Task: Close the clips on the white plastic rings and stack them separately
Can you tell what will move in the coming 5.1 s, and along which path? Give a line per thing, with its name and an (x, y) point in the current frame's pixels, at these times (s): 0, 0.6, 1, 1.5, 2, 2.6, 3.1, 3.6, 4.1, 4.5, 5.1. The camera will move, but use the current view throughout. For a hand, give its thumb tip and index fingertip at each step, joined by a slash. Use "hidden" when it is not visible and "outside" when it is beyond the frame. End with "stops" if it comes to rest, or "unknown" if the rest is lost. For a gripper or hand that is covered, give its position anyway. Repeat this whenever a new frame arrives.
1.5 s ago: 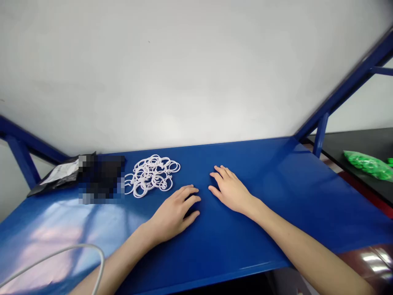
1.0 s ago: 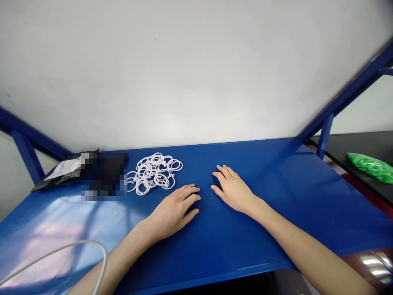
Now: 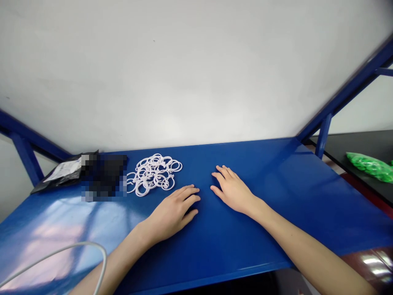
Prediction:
white plastic clip ring: hidden hidden hidden hidden (186, 193) (195, 197) (198, 196) (199, 197) (200, 199) (200, 203) (227, 167)
left hand: (196, 209)/(203, 201) (195, 209)/(201, 201) (186, 198)/(195, 196) (164, 181)/(166, 182) (186, 187)/(186, 190) (195, 195)/(196, 200) (193, 194)/(195, 192) (194, 195)/(195, 196) (196, 198)/(196, 200) (198, 204)/(198, 207) (153, 168)/(158, 163)
right hand: (212, 186)/(212, 174) (212, 186)/(212, 174) (212, 186)/(213, 173) (211, 186)/(211, 174) (201, 198)/(197, 186) (198, 204)/(200, 203) (201, 198)/(201, 198) (201, 197)/(200, 196) (201, 199)/(198, 200) (201, 204)/(200, 207) (228, 167)/(228, 168)

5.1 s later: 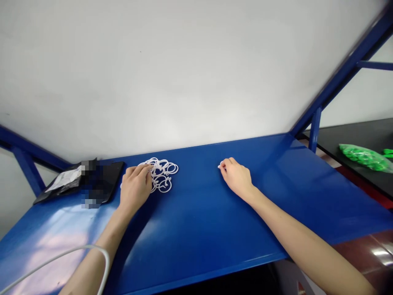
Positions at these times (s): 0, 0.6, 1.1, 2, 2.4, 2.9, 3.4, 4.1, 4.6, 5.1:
white plastic clip ring: (221, 166) (230, 162) stops
white plastic clip ring: hidden hidden (194, 200) (193, 200) (193, 203) (214, 165) (221, 162) stops
left hand: (149, 172)/(154, 166) (151, 172)/(149, 173) (191, 200)/(191, 202) (190, 202)/(190, 204) (192, 205)/(192, 208) (151, 170)/(152, 166) (150, 172)/(150, 172) (185, 196)/(190, 199) (186, 199)/(190, 194) (190, 200)/(192, 201)
right hand: (222, 166)/(223, 167) (211, 176)/(213, 172) (194, 202)/(192, 198) (195, 200)/(193, 202) (195, 204)/(194, 206) (213, 170)/(212, 171) (201, 189)/(201, 185) (193, 202)/(192, 195) (196, 196)/(194, 195) (193, 200)/(193, 201)

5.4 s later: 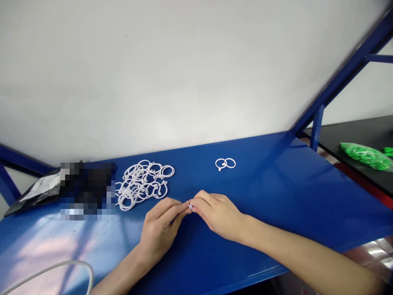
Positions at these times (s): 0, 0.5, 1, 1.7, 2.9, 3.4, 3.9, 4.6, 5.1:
white plastic clip ring: (190, 206) (190, 207) (222, 161) stops
white plastic clip ring: hidden hidden hidden (188, 208) (192, 207) (229, 162) (239, 166) stops
left hand: (187, 208)/(190, 208) (187, 210)/(192, 209) (154, 187)/(154, 183) (184, 207)/(186, 208) (189, 212)/(194, 209) (160, 177)/(157, 175) (162, 178)/(163, 179) (186, 200)/(190, 196) (187, 199)/(189, 199)
right hand: (193, 208)/(192, 209) (193, 208)/(192, 210) (219, 167)/(221, 164) (193, 210)/(191, 207) (196, 209)/(192, 211) (225, 161)/(226, 160) (200, 190)/(196, 182) (194, 198)/(198, 201) (193, 199)/(192, 199)

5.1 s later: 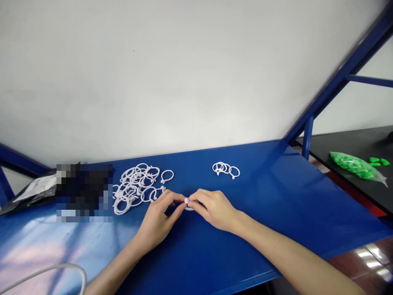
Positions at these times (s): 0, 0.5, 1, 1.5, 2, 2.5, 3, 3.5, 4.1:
white plastic clip ring: (189, 205) (185, 213) (223, 170) (222, 178) stops
white plastic clip ring: (167, 175) (167, 175) (167, 175) (180, 189) (193, 192) (186, 208) (184, 217) (214, 169) (231, 161)
white plastic clip ring: hidden hidden hidden hidden hidden (150, 198) (150, 198) (165, 202) (184, 208)
left hand: (183, 202)/(185, 203) (181, 212)/(187, 217) (168, 189)/(168, 181) (176, 196)/(179, 197) (172, 194)/(179, 187) (182, 205)/(183, 200) (180, 215)/(186, 222) (152, 202)/(162, 194) (178, 211)/(180, 210)
right hand: (189, 203)/(188, 203) (186, 213)/(187, 216) (219, 169)/(218, 168) (188, 209)/(183, 196) (192, 201)/(193, 202) (190, 204)/(187, 204) (188, 217)/(188, 223) (211, 173)/(212, 174) (188, 207)/(184, 201)

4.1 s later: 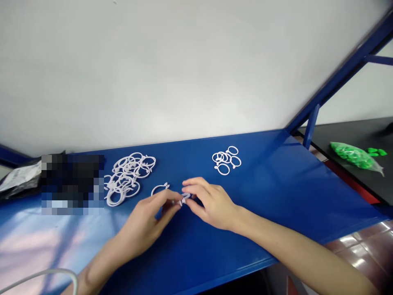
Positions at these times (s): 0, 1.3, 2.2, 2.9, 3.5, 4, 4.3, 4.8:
white plastic clip ring: (183, 199) (187, 186) (212, 157) stops
white plastic clip ring: (159, 191) hidden (184, 201) (185, 199) (187, 187) (219, 164) (225, 164) (225, 164)
white plastic clip ring: hidden hidden (148, 161) (148, 161) (148, 161) (156, 167) (185, 190) (186, 198)
left hand: (177, 203)/(179, 201) (176, 197)/(178, 192) (180, 202)/(182, 203) (182, 201)/(184, 201) (172, 187)/(176, 183) (153, 173)/(156, 172) (178, 197)/(181, 199) (180, 198)/(182, 200)
right hand: (188, 198)/(183, 192) (188, 193)/(189, 191) (185, 203)/(184, 200) (186, 199)/(184, 201) (189, 191)/(190, 190) (214, 165)/(215, 160) (185, 202)/(183, 198) (191, 192)/(188, 197)

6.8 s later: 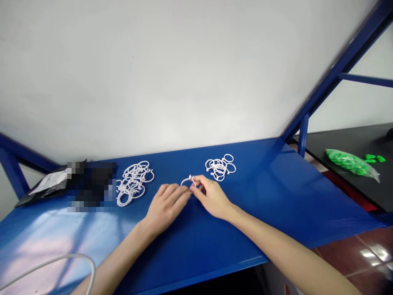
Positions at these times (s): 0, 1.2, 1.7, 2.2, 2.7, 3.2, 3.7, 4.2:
white plastic clip ring: (187, 183) (186, 195) (187, 197) (218, 160) hidden hidden hidden hidden
white plastic clip ring: hidden hidden hidden hidden (166, 177) (186, 196) (185, 199) (185, 199)
left hand: (184, 195)/(191, 194) (182, 192)/(184, 193) (185, 199)/(186, 200) (147, 178)/(143, 173) (167, 184)/(170, 183) (184, 196)/(182, 194) (183, 198)/(185, 200) (182, 201)/(185, 200)
right hand: (192, 186)/(190, 183) (188, 193)/(184, 190) (188, 197)/(185, 202) (216, 162)/(216, 160) (189, 196)/(185, 184) (185, 197)/(184, 197) (186, 197)/(186, 202) (186, 201)/(187, 202)

